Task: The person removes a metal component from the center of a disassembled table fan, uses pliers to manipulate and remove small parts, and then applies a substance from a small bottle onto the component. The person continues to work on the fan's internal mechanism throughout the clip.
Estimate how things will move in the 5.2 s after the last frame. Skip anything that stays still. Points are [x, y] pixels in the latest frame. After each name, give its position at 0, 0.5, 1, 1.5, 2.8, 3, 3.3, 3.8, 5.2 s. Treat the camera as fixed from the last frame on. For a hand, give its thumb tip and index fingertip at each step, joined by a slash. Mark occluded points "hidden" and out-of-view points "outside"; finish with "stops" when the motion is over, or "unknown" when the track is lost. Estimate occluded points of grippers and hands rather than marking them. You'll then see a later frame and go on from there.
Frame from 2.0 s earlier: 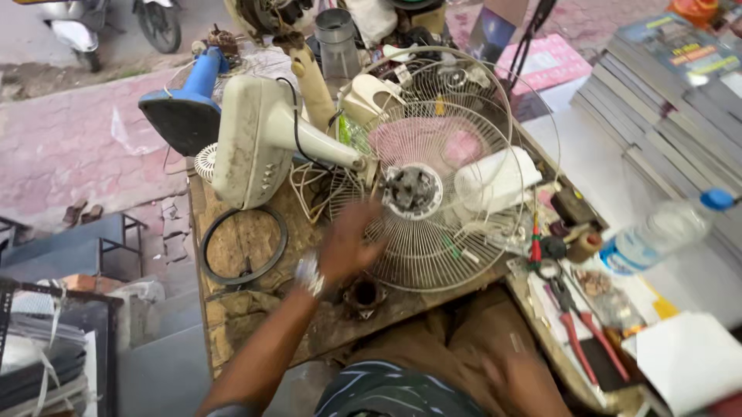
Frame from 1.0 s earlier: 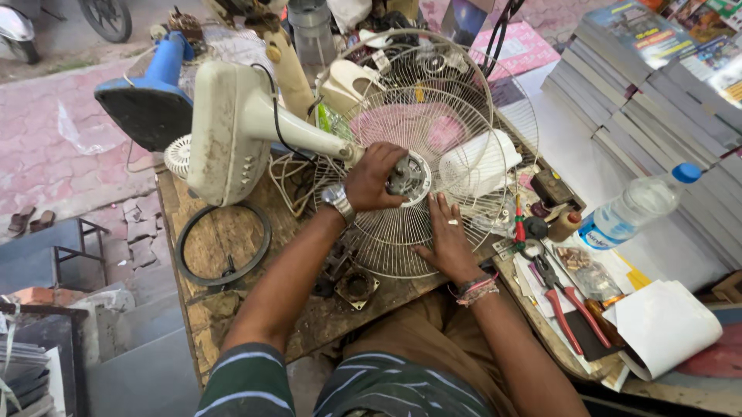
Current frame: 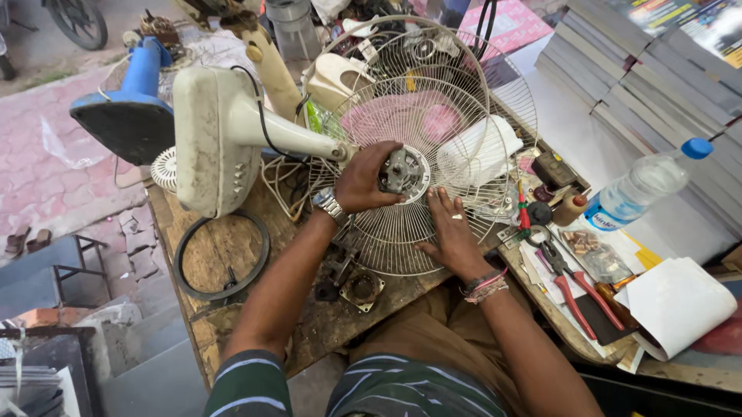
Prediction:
round metal motor end cover: [401, 173] [341, 141] [357, 215] [396, 224] [409, 225] [362, 215] [291, 236] [309, 230] [381, 252]
left hand: [406, 201]/[402, 140] [334, 156]/[338, 117] [316, 209]/[376, 204] [360, 211]/[415, 213] [412, 258]/[403, 197] [369, 245]/[355, 184] [312, 256]/[267, 207] [328, 248]/[292, 207] [396, 273]/[353, 214]
right hand: [416, 249]/[431, 193] [417, 251]/[431, 194] [417, 253]/[433, 204] [426, 284]/[433, 253] [434, 286]/[436, 263] [437, 291]/[439, 270] [424, 293]/[424, 273] [427, 296]/[428, 276] [398, 259]/[403, 256]

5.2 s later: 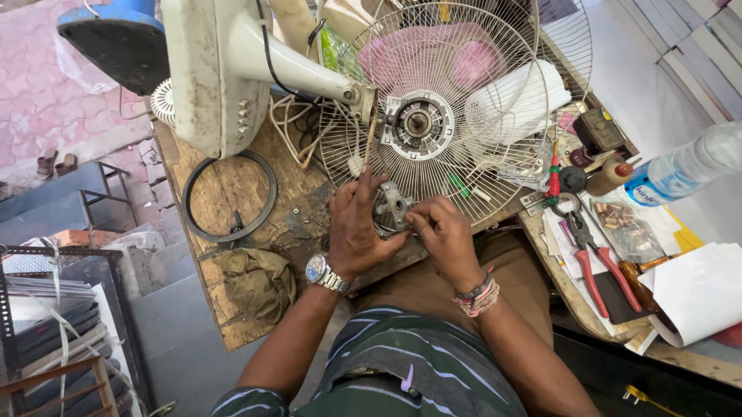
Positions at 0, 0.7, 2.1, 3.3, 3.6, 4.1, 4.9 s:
round metal motor end cover: [391, 208] [387, 224] [379, 193] hidden hidden hidden hidden
red-handled pliers: [592, 256] [592, 256] [548, 245] [438, 224] [432, 238] [429, 235] [441, 230]
left hand: [405, 231]/[363, 167] [398, 247]/[369, 176] [400, 220]/[358, 156] [390, 179]/[419, 150] [385, 170]/[412, 145] [388, 170]/[412, 148] [383, 177]/[416, 154]
right hand: [408, 218]/[413, 215] [400, 235]/[407, 228] [534, 288]/[537, 249] [457, 262]/[444, 230] [453, 283]/[426, 244] [447, 277]/[420, 252] [470, 272]/[436, 235]

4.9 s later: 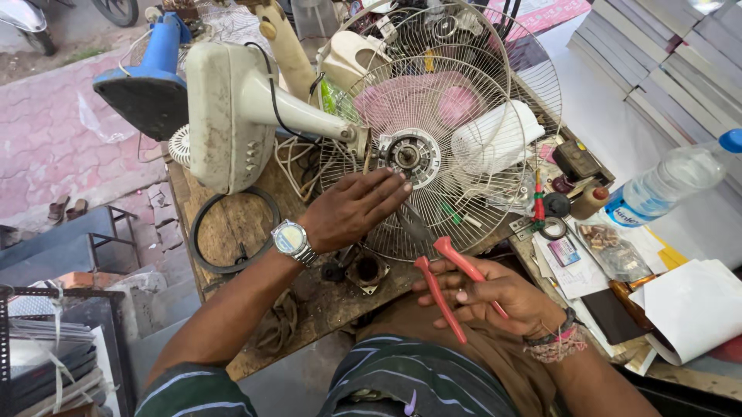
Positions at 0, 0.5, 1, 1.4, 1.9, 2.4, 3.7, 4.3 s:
round metal motor end cover: hidden [381, 235] [380, 217] [375, 207] [366, 215] [366, 202] [370, 217] [361, 210]
red-handled pliers: [434, 255] [442, 254] [433, 252] [428, 254] [451, 258] [425, 257] [422, 259] [476, 254]
left hand: [379, 208]/[408, 186] [375, 269]/[402, 171] [373, 198]/[376, 191] [397, 218]/[354, 173] [382, 218]/[349, 177] [375, 205]/[356, 174] [383, 228]/[353, 179] [375, 215]/[351, 176]
right hand: [464, 295]/[431, 261] [467, 302]/[442, 262] [425, 299]/[419, 262] [416, 300]/[411, 279] [408, 301]/[405, 284] [409, 293]/[408, 274] [403, 306]/[403, 302] [415, 305]/[403, 286]

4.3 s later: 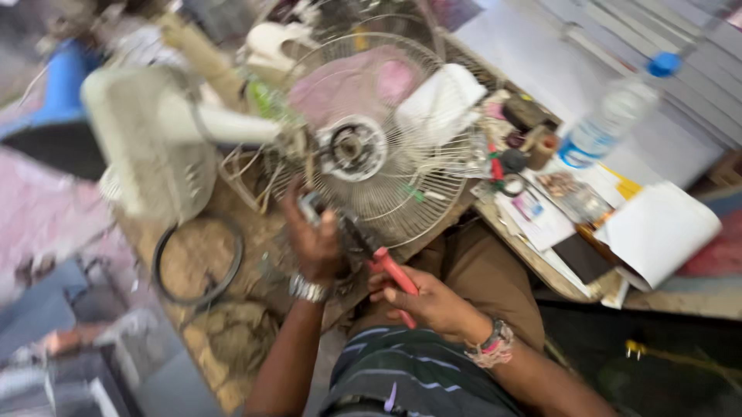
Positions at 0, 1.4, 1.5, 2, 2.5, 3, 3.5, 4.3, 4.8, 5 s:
round metal motor end cover: [314, 210] [336, 197] [336, 195] [343, 197] [361, 202] [362, 202] [364, 203] [336, 225] [332, 225] [329, 219]
red-handled pliers: [380, 259] [515, 221] [515, 221] [515, 221] [515, 221] [515, 221] [515, 221] [515, 221] [515, 221] [520, 208]
small oil bottle with red cap: [541, 151] [541, 151] [540, 148] [536, 148] [412, 183] [405, 184] [410, 185] [542, 142] [540, 156] [540, 156]
left hand: [328, 212]/[296, 178] [288, 191]/[352, 183] [289, 191]/[351, 182] [300, 189]/[347, 184] [319, 185]/[367, 185] [318, 188]/[362, 190] [317, 189]/[365, 189] [295, 209]/[341, 206] [294, 206]/[343, 198] [291, 200]/[341, 191]
right hand: [389, 292]/[376, 275] [535, 153]/[582, 124] [527, 150]/[570, 124] [524, 148]/[550, 135] [426, 194]/[424, 173] [425, 197]/[412, 174] [429, 199]/[419, 173] [535, 153]/[548, 127] [546, 186]/[572, 169] [512, 243]/[523, 222]

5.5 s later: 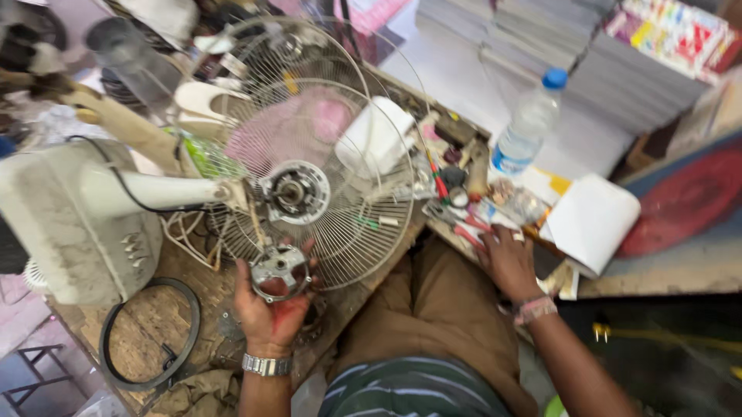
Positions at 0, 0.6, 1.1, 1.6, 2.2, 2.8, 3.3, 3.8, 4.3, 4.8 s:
round metal motor end cover: [279, 272] [280, 270] [268, 240] [277, 248] [289, 235] [286, 224] [289, 229] [290, 220] [273, 224] [267, 256]
red-handled pliers: [468, 227] [433, 263] [307, 320] [315, 302] [301, 323] [294, 318] [330, 278] [309, 310] [352, 272] [492, 243]
left hand: [237, 258]/[288, 239] [238, 259]/[278, 238] [248, 243]/[267, 202] [264, 249]/[284, 213] [279, 239]/[291, 206] [279, 231]/[286, 198] [291, 226]/[292, 200] [289, 226]/[290, 197] [277, 230]/[273, 210] [230, 248]/[262, 229]
right hand: [478, 250]/[484, 237] [457, 294]/[451, 294] [380, 312]/[357, 299] [381, 306]/[366, 286] [389, 315]/[363, 315] [377, 309]/[350, 311] [369, 299]/[365, 272] [385, 297]/[354, 313] [371, 313]/[356, 277] [505, 263]/[513, 250]

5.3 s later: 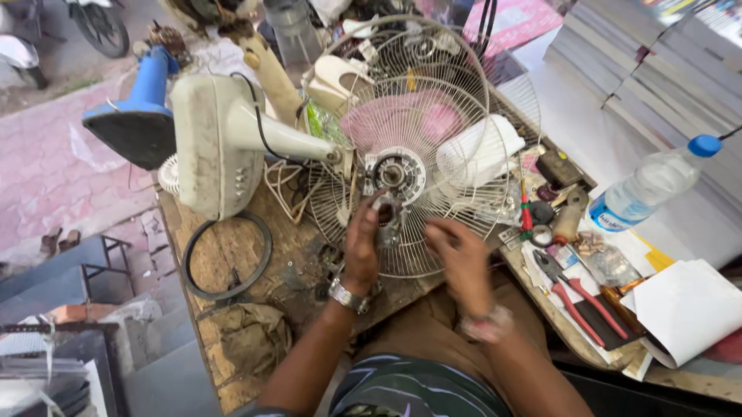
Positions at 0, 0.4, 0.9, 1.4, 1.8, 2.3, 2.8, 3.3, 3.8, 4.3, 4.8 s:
round metal motor end cover: [386, 218] [379, 214] [375, 213] [372, 214] [373, 209] [372, 208] [369, 207] [367, 212] stops
left hand: [371, 212]/[384, 190] [365, 210]/[373, 186] [359, 210]/[368, 191] [356, 211]/[363, 193] [358, 205]/[366, 189] [359, 201]/[367, 187] [356, 201]/[363, 187] [353, 202]/[358, 188] [358, 203]/[359, 191] stops
right hand: [430, 234]/[428, 225] [400, 206]/[399, 203] [393, 211]/[391, 201] [388, 210]/[386, 202] [389, 209]/[388, 197] [388, 207]/[387, 198] [383, 204]/[381, 199] [386, 214]/[384, 204] [391, 220]/[382, 214] [378, 220]/[375, 221] [379, 219]/[376, 212]

